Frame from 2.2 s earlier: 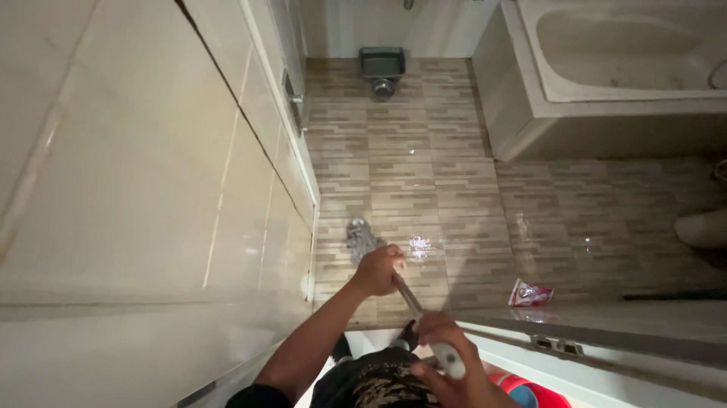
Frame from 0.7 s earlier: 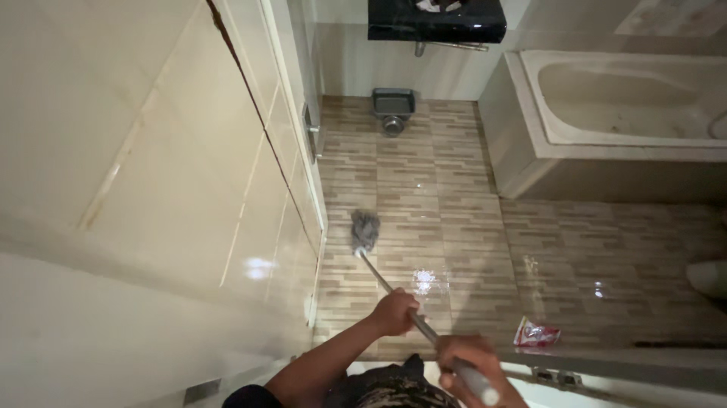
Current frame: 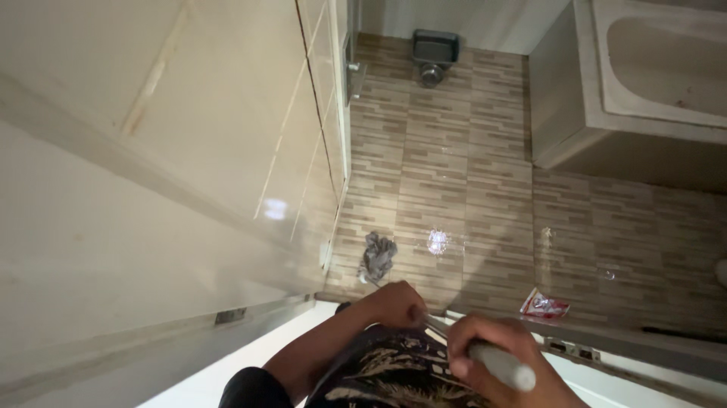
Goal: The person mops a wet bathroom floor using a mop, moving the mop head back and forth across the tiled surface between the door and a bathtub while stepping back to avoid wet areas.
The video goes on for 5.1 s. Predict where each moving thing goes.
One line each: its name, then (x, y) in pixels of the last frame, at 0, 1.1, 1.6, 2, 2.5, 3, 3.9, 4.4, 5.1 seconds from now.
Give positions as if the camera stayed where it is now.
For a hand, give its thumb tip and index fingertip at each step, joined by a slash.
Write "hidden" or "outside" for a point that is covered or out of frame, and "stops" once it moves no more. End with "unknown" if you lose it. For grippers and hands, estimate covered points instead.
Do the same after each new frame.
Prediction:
gray string mop with long handle: (427, 320) (409, 161) (401, 186) (426, 242) (420, 248) (406, 263) (388, 278) (383, 299) (419, 294)
left hand: (419, 323)/(418, 317) (386, 214)/(379, 190) (412, 223)/(413, 200) (425, 247)/(422, 244) (427, 251)/(416, 250) (408, 265)/(397, 265) (390, 280)/(382, 276) (386, 302)/(374, 304) (410, 301)/(406, 296)
right hand: (451, 369)/(459, 366) (405, 212)/(408, 199) (406, 274)/(412, 246) (470, 307)/(471, 291) (462, 293)/(459, 298) (463, 288)/(463, 292) (449, 311)/(454, 319) (436, 336)/(456, 332) (498, 291)/(517, 304)

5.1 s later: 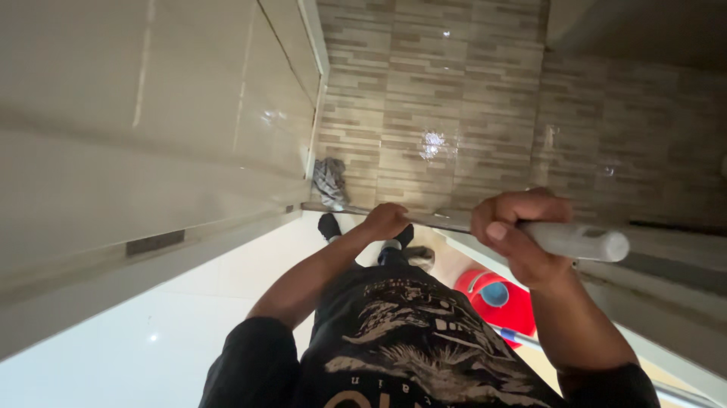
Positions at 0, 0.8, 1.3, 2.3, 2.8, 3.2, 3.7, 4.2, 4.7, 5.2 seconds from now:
gray string mop with long handle: (413, 219) (471, 237) (447, 214) (439, 211) (489, 251) (476, 243) (412, 223) (361, 216) (366, 214) (347, 215)
left hand: (409, 220)/(406, 215) (467, 241)/(468, 236) (443, 217)/(435, 209) (436, 208)/(430, 207) (498, 244)/(487, 243) (477, 239)/(470, 235) (405, 211)/(402, 208) (357, 202)/(356, 200) (371, 194)/(372, 188) (351, 192)/(354, 194)
right hand: (496, 230)/(520, 242) (501, 268)/(539, 278) (481, 324)/(532, 316) (519, 249)/(526, 278) (485, 327)/(499, 337) (457, 351)/(480, 353) (438, 339)/(451, 333) (385, 330)/(400, 322) (391, 301)/(391, 295) (341, 309)/(367, 295)

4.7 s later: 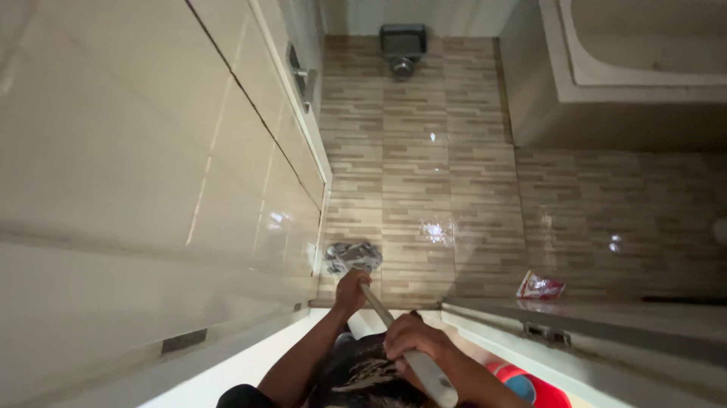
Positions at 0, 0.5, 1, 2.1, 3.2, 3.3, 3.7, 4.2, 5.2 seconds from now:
gray string mop with long handle: (367, 291) (350, 294) (357, 276) (468, 273) (385, 272) (383, 273) (376, 265) (410, 259) (431, 251)
left hand: (369, 278)/(369, 273) (350, 278)/(354, 280) (363, 268)/(362, 270) (460, 287)/(467, 285) (383, 269)/(384, 271) (378, 268)/(379, 268) (370, 262)/(370, 259) (407, 253)/(404, 251) (434, 255)/(428, 254)
right hand: (397, 358)/(396, 349) (353, 369)/(375, 355) (369, 324)/(392, 320) (508, 297)/(515, 303) (398, 345)/(419, 326) (396, 333)/(422, 321) (415, 318)/(442, 312) (451, 291)/(465, 303) (444, 332)/(443, 315)

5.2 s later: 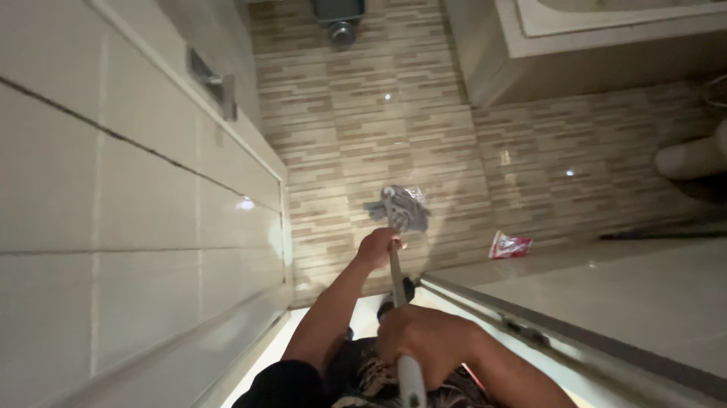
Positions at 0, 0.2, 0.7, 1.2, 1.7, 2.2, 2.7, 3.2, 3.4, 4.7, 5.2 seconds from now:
gray string mop with long handle: (394, 258) (371, 268) (332, 280) (395, 252) (475, 249) (418, 248) (330, 289) (337, 266) (363, 250) (409, 258) (325, 280)
left hand: (402, 247)/(396, 246) (380, 252)/(376, 253) (341, 268)/(335, 269) (389, 242)/(390, 236) (465, 242)/(475, 244) (413, 240)/(415, 242) (335, 271)/(336, 271) (337, 246)/(340, 240) (359, 234)/(363, 228) (418, 239)/(416, 238) (341, 257)/(335, 258)
right hand: (407, 380)/(405, 363) (406, 404)/(407, 379) (373, 395)/(397, 374) (458, 315)/(465, 332) (504, 305)/(516, 319) (433, 347)/(453, 337) outside/(385, 397) (365, 337)/(379, 346) (412, 300)/(421, 315) (409, 365)/(415, 353) (312, 407)/(330, 389)

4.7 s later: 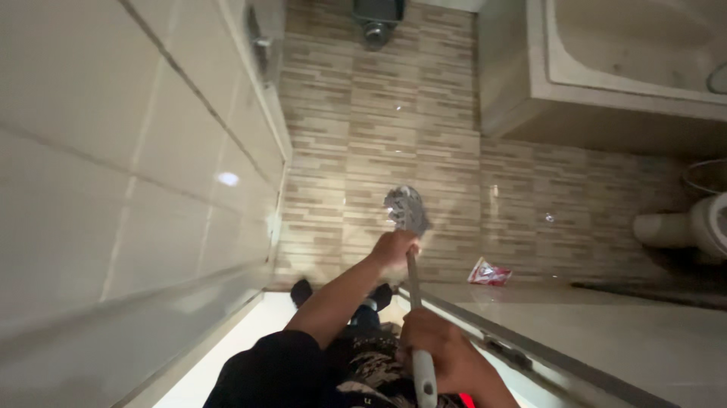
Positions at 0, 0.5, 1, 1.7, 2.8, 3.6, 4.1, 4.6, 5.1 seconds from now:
gray string mop with long handle: (411, 263) (329, 264) (335, 245) (441, 269) (369, 278) (327, 303) (410, 303) (434, 316) (392, 292)
left hand: (418, 250)/(416, 247) (342, 249)/(336, 249) (339, 227)/(338, 224) (427, 261)/(439, 262) (380, 275)/(377, 269) (350, 285)/(335, 287) (424, 294)/(410, 296) (442, 321)/(436, 307) (380, 327)/(369, 302)
right hand: (404, 361)/(412, 350) (308, 379)/(329, 364) (329, 330)/(340, 316) (452, 364)/(467, 365) (389, 374)/(403, 378) outside outside (400, 402)/(410, 385) (392, 297)/(404, 264)

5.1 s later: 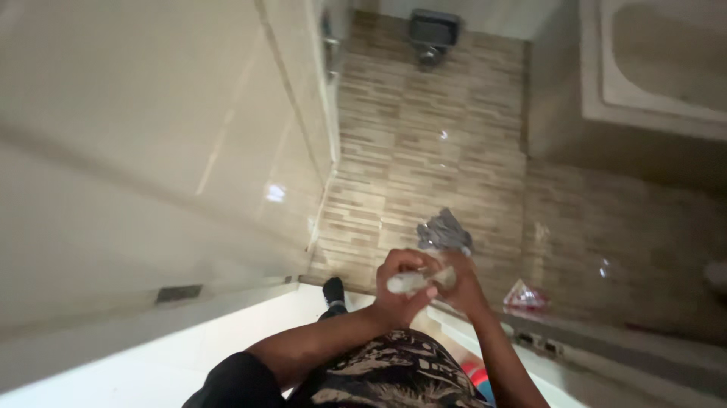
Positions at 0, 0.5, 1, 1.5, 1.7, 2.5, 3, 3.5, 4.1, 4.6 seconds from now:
gray string mop with long handle: (441, 270) (402, 273) (349, 263) (326, 289) (350, 290) (428, 301) (328, 327) (291, 318) (405, 289) (423, 292)
left hand: (437, 288)/(427, 265) (422, 365)/(410, 359) (403, 406)/(394, 396) (383, 406)/(367, 405) (343, 394)/(322, 401) (401, 338)/(399, 332) outside outside (363, 347)/(354, 336) (398, 345)/(389, 336)
right hand: (435, 283)/(449, 251) (398, 282)/(398, 277) (348, 268)/(349, 265) (317, 293)/(331, 296) (340, 292)/(350, 296) (419, 290)/(426, 291) (336, 303)/(335, 310) (292, 310)/(306, 313) (399, 290)/(396, 288) (419, 279)/(419, 280)

